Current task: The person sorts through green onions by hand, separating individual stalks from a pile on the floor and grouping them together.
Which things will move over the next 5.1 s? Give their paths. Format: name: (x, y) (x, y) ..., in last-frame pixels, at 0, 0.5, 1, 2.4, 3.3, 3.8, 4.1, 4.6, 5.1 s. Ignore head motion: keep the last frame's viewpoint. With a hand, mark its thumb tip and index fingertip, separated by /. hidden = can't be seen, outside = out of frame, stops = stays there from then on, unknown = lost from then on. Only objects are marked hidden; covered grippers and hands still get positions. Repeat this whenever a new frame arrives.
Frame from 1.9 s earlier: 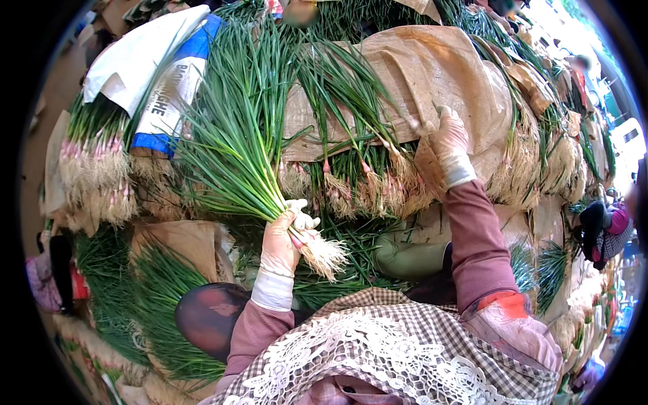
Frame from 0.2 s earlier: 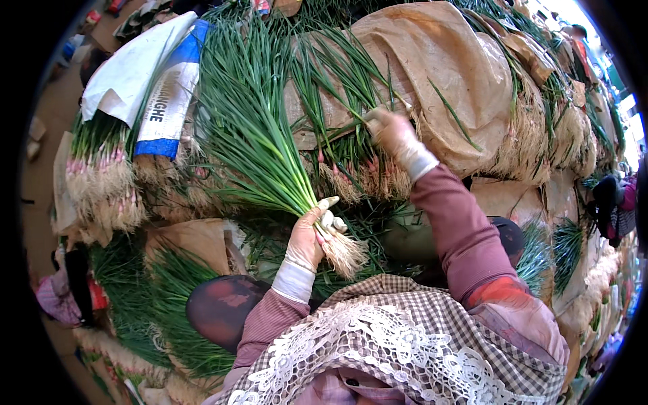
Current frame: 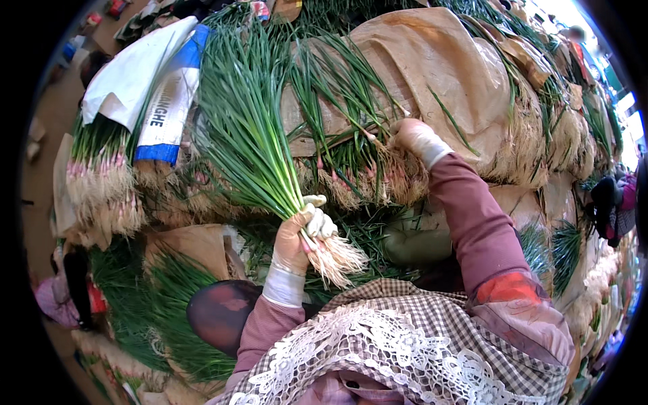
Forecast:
large bunch of green onions: (263, 162) (244, 171) (237, 185) (241, 198) (195, 211) (223, 194) (222, 192) (228, 193) (232, 191)
left hand: (307, 208)/(320, 202) (286, 199)/(293, 201) (284, 208)/(288, 211) (282, 216)/(294, 210) (243, 238)/(248, 230) (273, 209)/(277, 204) (274, 210)/(275, 203) (273, 211)/(282, 200) (282, 212)/(287, 203)
right hand: (394, 141)/(393, 134) (350, 215)/(349, 205) (413, 105)/(421, 98) (278, 197)/(280, 200) (261, 176)/(265, 184) (375, 141)/(378, 143) (418, 104)/(422, 94) (385, 88)/(382, 89) (390, 109)/(395, 105)

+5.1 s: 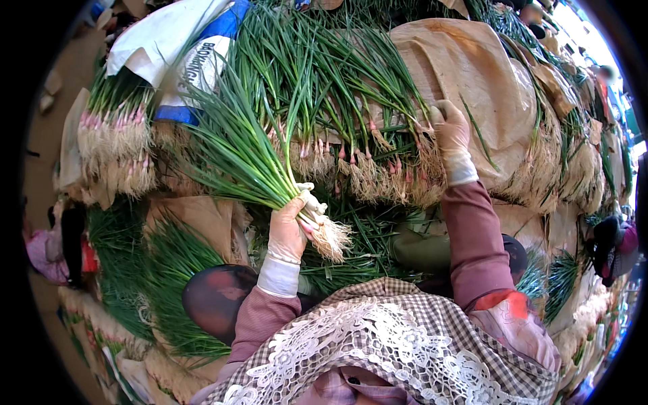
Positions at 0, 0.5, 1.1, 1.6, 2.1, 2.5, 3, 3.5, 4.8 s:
large bunch of green onions: (255, 164) (265, 173) (275, 177) (283, 172) (218, 165) (237, 171) (267, 175) (260, 176) (260, 174)
left hand: (302, 193)/(308, 185) (317, 198)/(326, 193) (317, 202)/(321, 203) (325, 202)/(330, 201) (252, 202)/(272, 203) (279, 195)/(283, 191) (311, 196)/(314, 199) (302, 212)/(312, 204) (298, 200)/(304, 201)
right hand: (422, 113)/(427, 109) (368, 175)/(371, 170) (342, 187)/(347, 191) (326, 176)/(337, 175) (324, 186)/(330, 183) (324, 149)/(333, 148) (310, 172)/(311, 177) (314, 152)/(323, 153) (321, 212)/(331, 209)

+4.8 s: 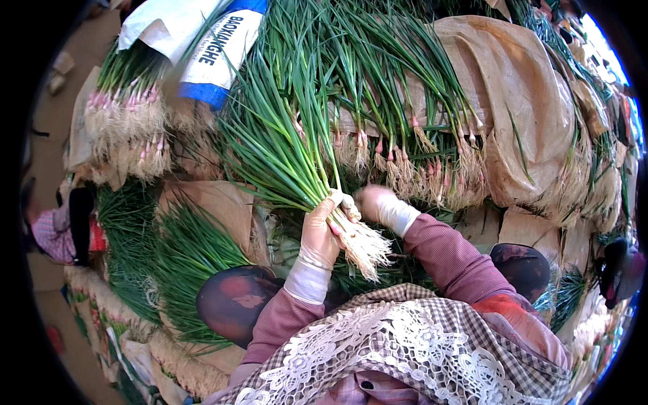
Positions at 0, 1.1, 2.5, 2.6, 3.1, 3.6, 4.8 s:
large bunch of green onions: (294, 164) (271, 157) (292, 165) (295, 160) (243, 164) (252, 151) (285, 157)
left hand: (335, 196)/(341, 197) (318, 189)/(322, 188) (335, 190)/(345, 190) (335, 188)/(347, 187) (273, 206)/(282, 188) (286, 191)/(299, 175) (321, 186)/(334, 180)
right hand: (351, 206)/(361, 203) (373, 129)/(373, 133) (349, 216)/(349, 210) (360, 195)/(346, 204) (345, 178)/(347, 173) (317, 90)/(313, 99) (350, 162)/(356, 152)

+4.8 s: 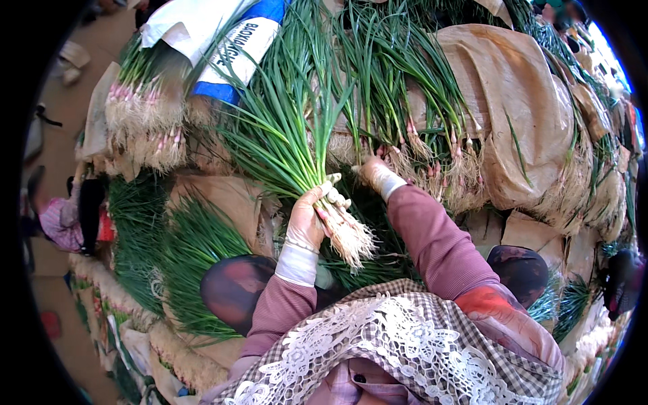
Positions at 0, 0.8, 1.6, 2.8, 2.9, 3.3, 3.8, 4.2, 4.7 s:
large bunch of green onions: (291, 157) (302, 162) (296, 157) (303, 164) (308, 165) (315, 171) (329, 171) (328, 168) (344, 177)
left hand: (323, 184)/(335, 180) (346, 196)/(348, 194) (325, 190)/(333, 189) (343, 195)/(361, 191) (348, 198)/(363, 194) (354, 202)/(360, 203) (339, 205)/(349, 206) (349, 204)/(360, 198) (336, 210)/(353, 200)
right hand: (353, 166)/(360, 158) (343, 164)/(355, 166) (363, 209)/(366, 208) (387, 186)/(373, 202) (380, 195)/(364, 213) (372, 173)/(371, 179) (351, 178)/(352, 184) (388, 153)/(390, 149) (344, 191)/(335, 181)

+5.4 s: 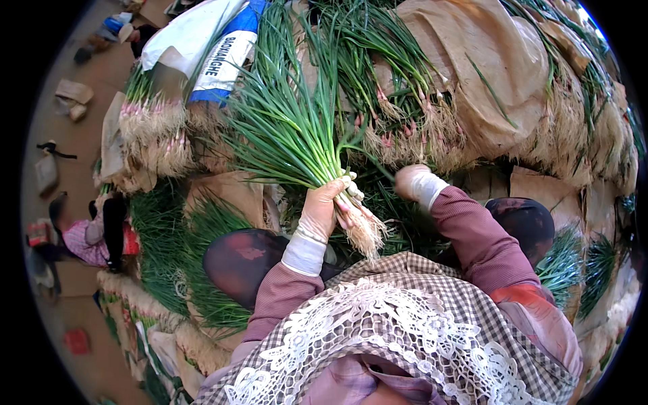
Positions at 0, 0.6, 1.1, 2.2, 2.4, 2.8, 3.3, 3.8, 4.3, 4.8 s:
large bunch of green onions: (306, 147) (408, 52) (607, 296) (559, 291) (565, 279) stops
left hand: (342, 182)/(353, 177) (436, 199)/(423, 168) (383, 141)/(389, 135) (389, 148)/(393, 146) (381, 152)/(385, 151) (382, 151)/(386, 150) (376, 159)/(378, 158) (368, 161)/(372, 160) (374, 171)/(381, 170) (384, 159)/(383, 182)
right hand: (391, 188)/(401, 183) (445, 152)/(483, 108) (596, 293)/(601, 293) (513, 300)/(513, 303) (504, 301)/(505, 304) (523, 270)/(525, 271) (520, 248)/(521, 244) (506, 239)/(506, 236) (515, 257)/(516, 257) (438, 93)/(444, 94)

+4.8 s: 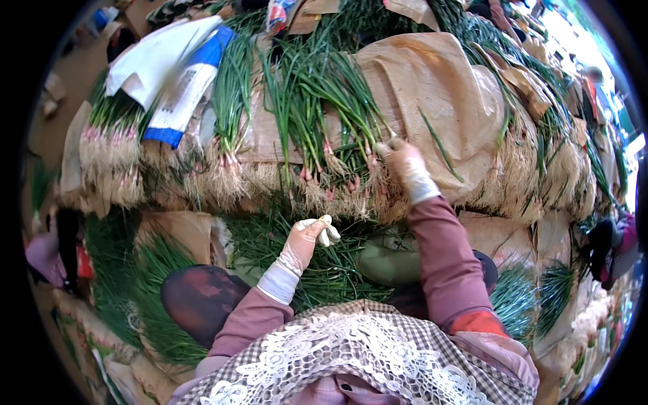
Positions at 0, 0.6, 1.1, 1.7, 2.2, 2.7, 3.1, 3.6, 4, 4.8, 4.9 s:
small bunch of green onions: hidden (294, 165) (251, 162) (274, 165) (273, 173) (249, 176) (256, 179) (225, 180) (244, 178) (260, 173) (262, 176)
left hand: (322, 217)/(321, 241) (307, 212)/(316, 214) (268, 200)/(283, 197) (284, 207)/(296, 210) (271, 208)/(288, 214) (243, 209)/(266, 214) (244, 212)/(271, 213) (232, 213)/(248, 205) (253, 210)/(267, 215) (267, 212)/(279, 215) (274, 214)/(285, 219)
right hand: (382, 148)/(388, 147) (314, 209)/(317, 214) (315, 229)/(325, 224) (298, 217)/(305, 217) (287, 177)/(274, 188) (272, 192)/(266, 207) (271, 235)/(272, 235) (288, 208)/(295, 203) (305, 216)/(310, 214) (290, 230)/(287, 224) (304, 229)/(305, 226)

